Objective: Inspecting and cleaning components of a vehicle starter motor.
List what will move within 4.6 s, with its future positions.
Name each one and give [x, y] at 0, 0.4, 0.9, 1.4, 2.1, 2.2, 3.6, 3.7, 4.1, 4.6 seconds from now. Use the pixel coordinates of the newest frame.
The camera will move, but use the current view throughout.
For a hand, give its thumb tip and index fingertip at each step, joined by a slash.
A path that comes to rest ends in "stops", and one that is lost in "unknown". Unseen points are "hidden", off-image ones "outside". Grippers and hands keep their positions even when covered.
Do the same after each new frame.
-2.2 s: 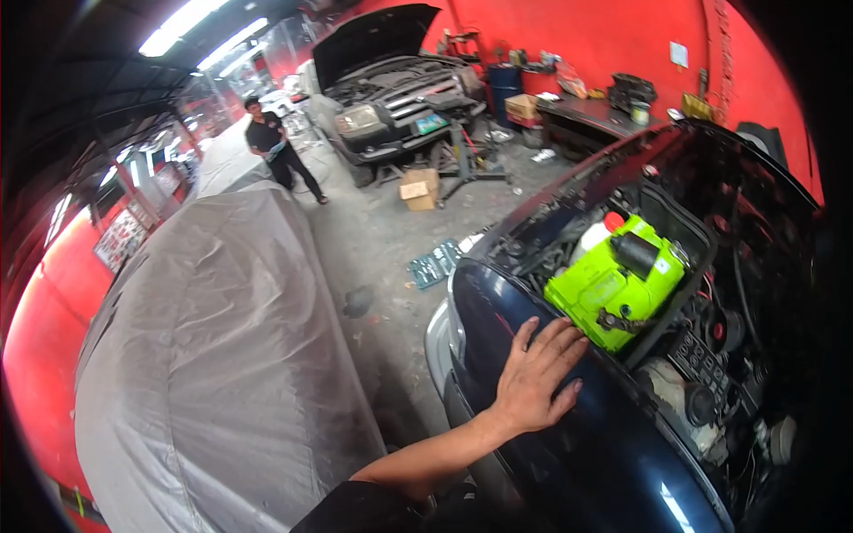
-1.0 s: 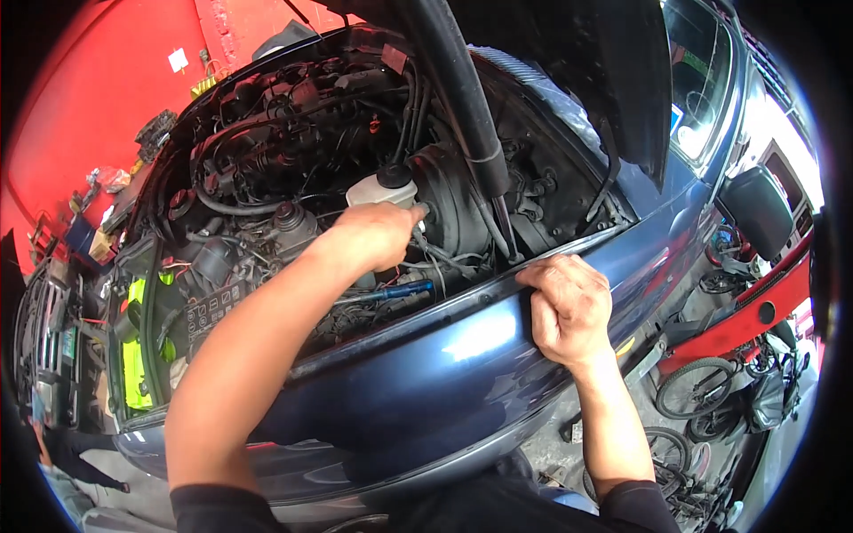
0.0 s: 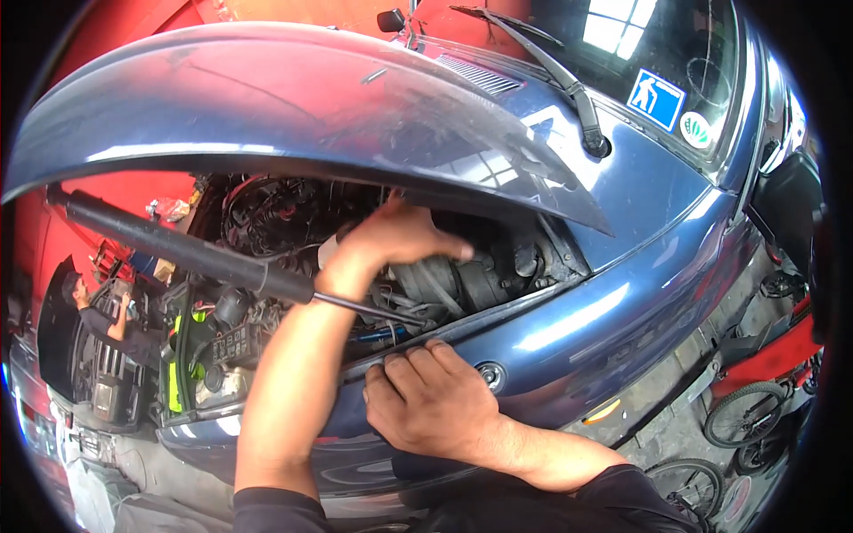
left hand: [463, 256]/[443, 190] [464, 257]/[441, 191] [412, 223]/[393, 164] [191, 291]/[181, 259] [197, 440]/[187, 419] [197, 440]/[187, 418] unknown
right hand: [382, 394]/[385, 375] [380, 393]/[383, 373] [381, 387]/[384, 373] [409, 363]/[409, 360] [417, 260]/[429, 251] [412, 223]/[426, 212] [426, 159]/[437, 173] [425, 159]/[435, 174] [413, 187]/[434, 182] [427, 180]/[443, 175]

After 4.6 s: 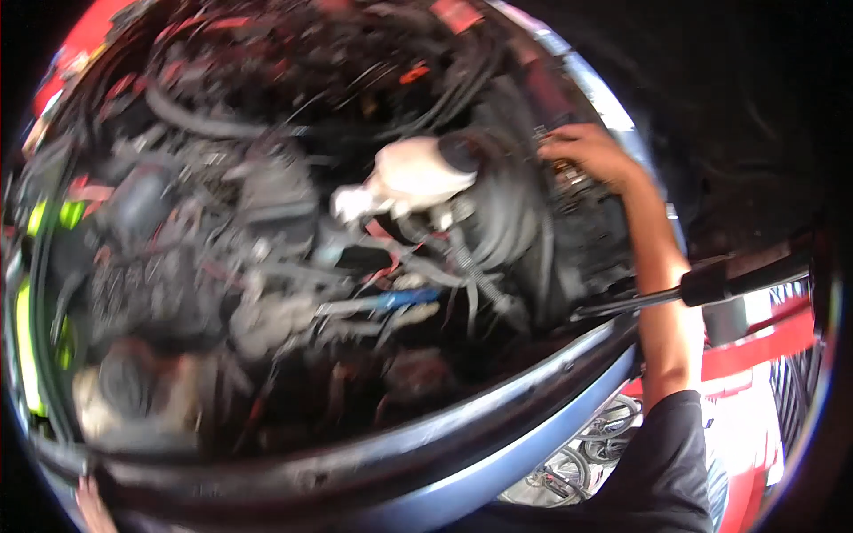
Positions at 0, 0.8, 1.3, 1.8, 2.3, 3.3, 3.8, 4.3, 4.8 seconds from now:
left hand: [114, 520]/[85, 477] [120, 516]/[88, 480] [110, 501]/[85, 472] [110, 483]/[85, 440] [108, 486]/[76, 437] [200, 518]/[165, 469] [190, 468]/[179, 440] [202, 453]/[215, 404] unknown
right hand: [550, 151]/[551, 151] [509, 115]/[503, 125] [518, 122]/[508, 129] [490, 202]/[470, 191] [482, 190]/[463, 174] [550, 148]/[549, 146] [559, 162]/[555, 158] stops

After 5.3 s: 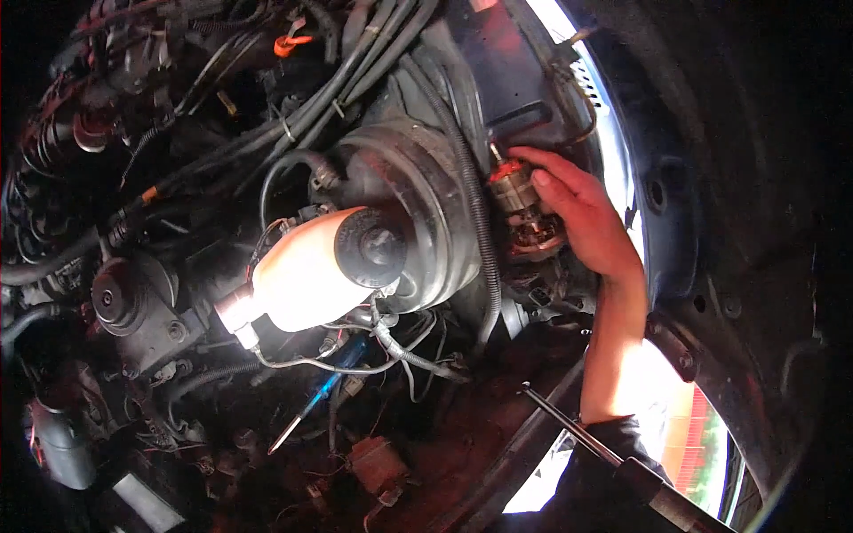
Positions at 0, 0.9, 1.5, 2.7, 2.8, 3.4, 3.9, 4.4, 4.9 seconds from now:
motor armature with copper windings: [513, 188] [514, 192] [512, 208] [504, 205] [505, 203] [504, 205] [507, 203] [528, 198] [548, 196]
right hand: [534, 175]/[514, 157] [521, 267]/[547, 159] [524, 278]/[553, 177] [513, 278]/[546, 190] [513, 276]/[548, 191] [512, 280]/[547, 196] [525, 280]/[543, 229] [530, 275]/[540, 237] [542, 276]/[598, 213]

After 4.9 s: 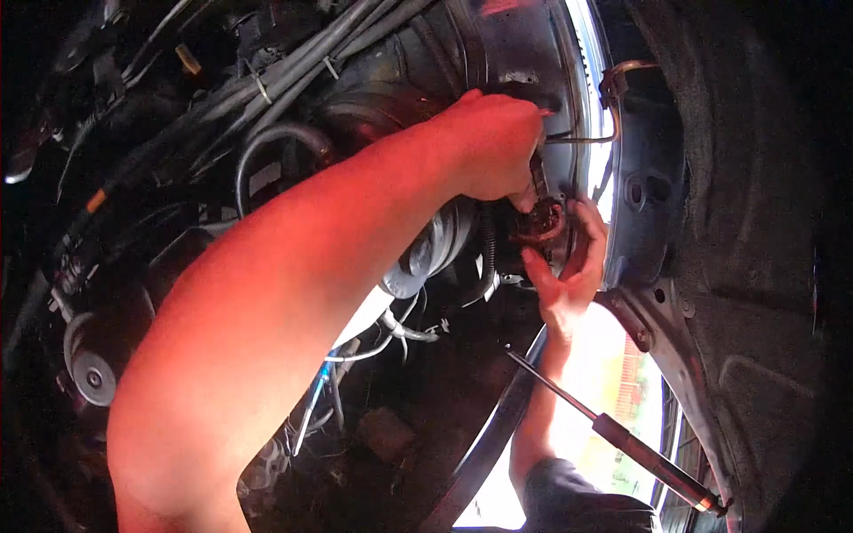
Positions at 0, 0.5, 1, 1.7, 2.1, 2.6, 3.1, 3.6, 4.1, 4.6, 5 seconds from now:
motor armature with copper windings: [537, 177] [514, 177] [509, 178] [511, 180] [513, 177] [515, 181] [510, 176] [516, 183] [505, 177] [508, 170] [515, 174]
left hand: [513, 201]/[526, 151] [490, 197]/[527, 146] [484, 177]/[527, 150] [540, 177]/[525, 136] [534, 189]/[508, 146] [555, 147]/[543, 117] [517, 168]/[507, 123] [554, 156]/[545, 106] [495, 173]/[507, 130] [501, 183]/[525, 150] [550, 171]/[552, 133]
right hand: [522, 250]/[581, 199] [502, 255]/[555, 199] [507, 256]/[549, 203] [511, 257]/[551, 203] [514, 257]/[553, 204] [512, 257]/[552, 203] [515, 258]/[552, 205] [512, 256]/[551, 202] stops

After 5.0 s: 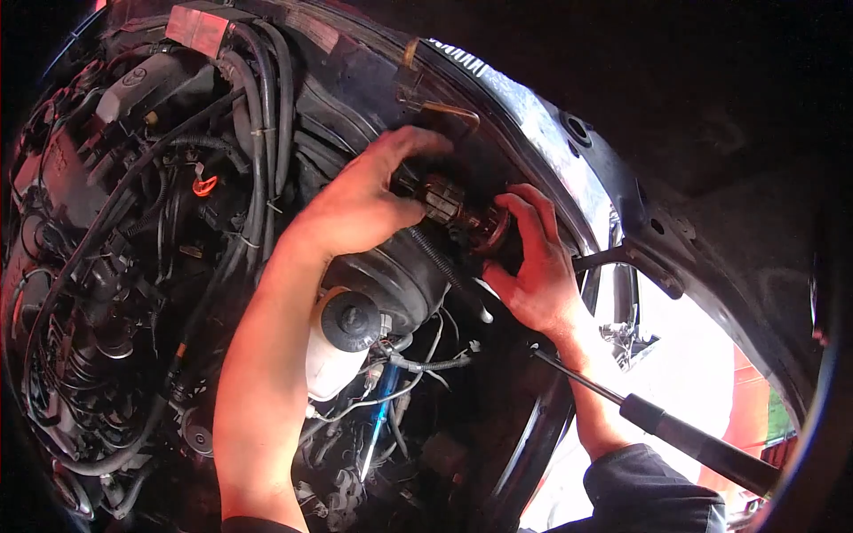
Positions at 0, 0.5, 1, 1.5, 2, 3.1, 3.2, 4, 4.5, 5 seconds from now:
motor armature with copper windings: [444, 201] [442, 203] [441, 201] [443, 201] [444, 202] [459, 208] [463, 207] [458, 206] [455, 205] [483, 201]
left hand: [452, 188]/[448, 148] [441, 188]/[427, 163] [429, 198]/[434, 166] [422, 212]/[441, 169] [420, 200]/[415, 158] [448, 192]/[441, 163] [450, 191]/[441, 165] [445, 200]/[434, 163] [456, 202]/[446, 168] [459, 202]/[451, 176]
right hand: [493, 265]/[503, 198] [492, 268]/[504, 201] [493, 269]/[504, 200] [493, 268]/[504, 200] [496, 269]/[508, 201] [500, 269]/[508, 201] [504, 268]/[512, 200] [504, 266]/[509, 199] [510, 262]/[514, 199] [518, 263]/[514, 197]

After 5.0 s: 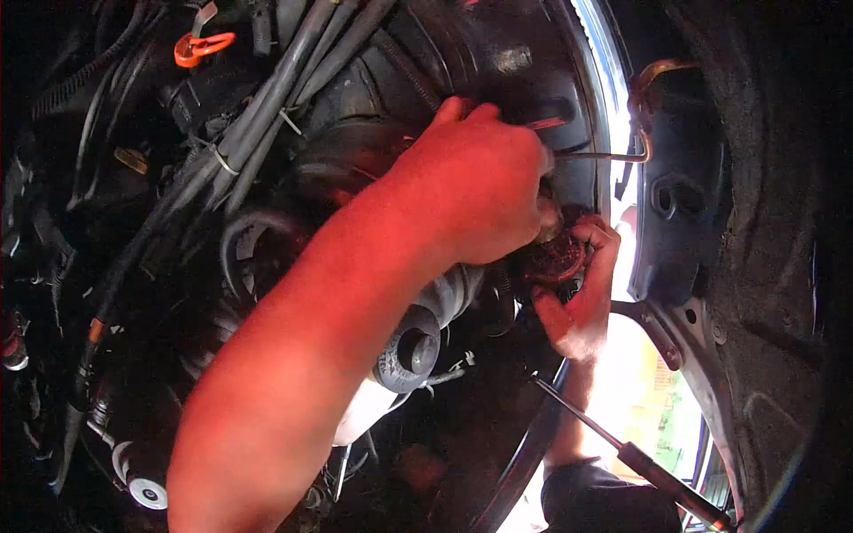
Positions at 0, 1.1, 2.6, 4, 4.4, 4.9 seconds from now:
motor armature with copper windings: [548, 217] [529, 213] [512, 210] [503, 202] [508, 202] [521, 203]
left hand: [540, 215]/[529, 176] [511, 223]/[532, 164] [503, 219]/[509, 169] [471, 227]/[503, 160] [472, 220]/[513, 167] [507, 215]/[519, 170]
right hand: [545, 288]/[575, 224] [537, 285]/[573, 226] [519, 286]/[563, 229] [517, 278]/[540, 228] [521, 278]/[544, 224] [526, 279]/[547, 226]

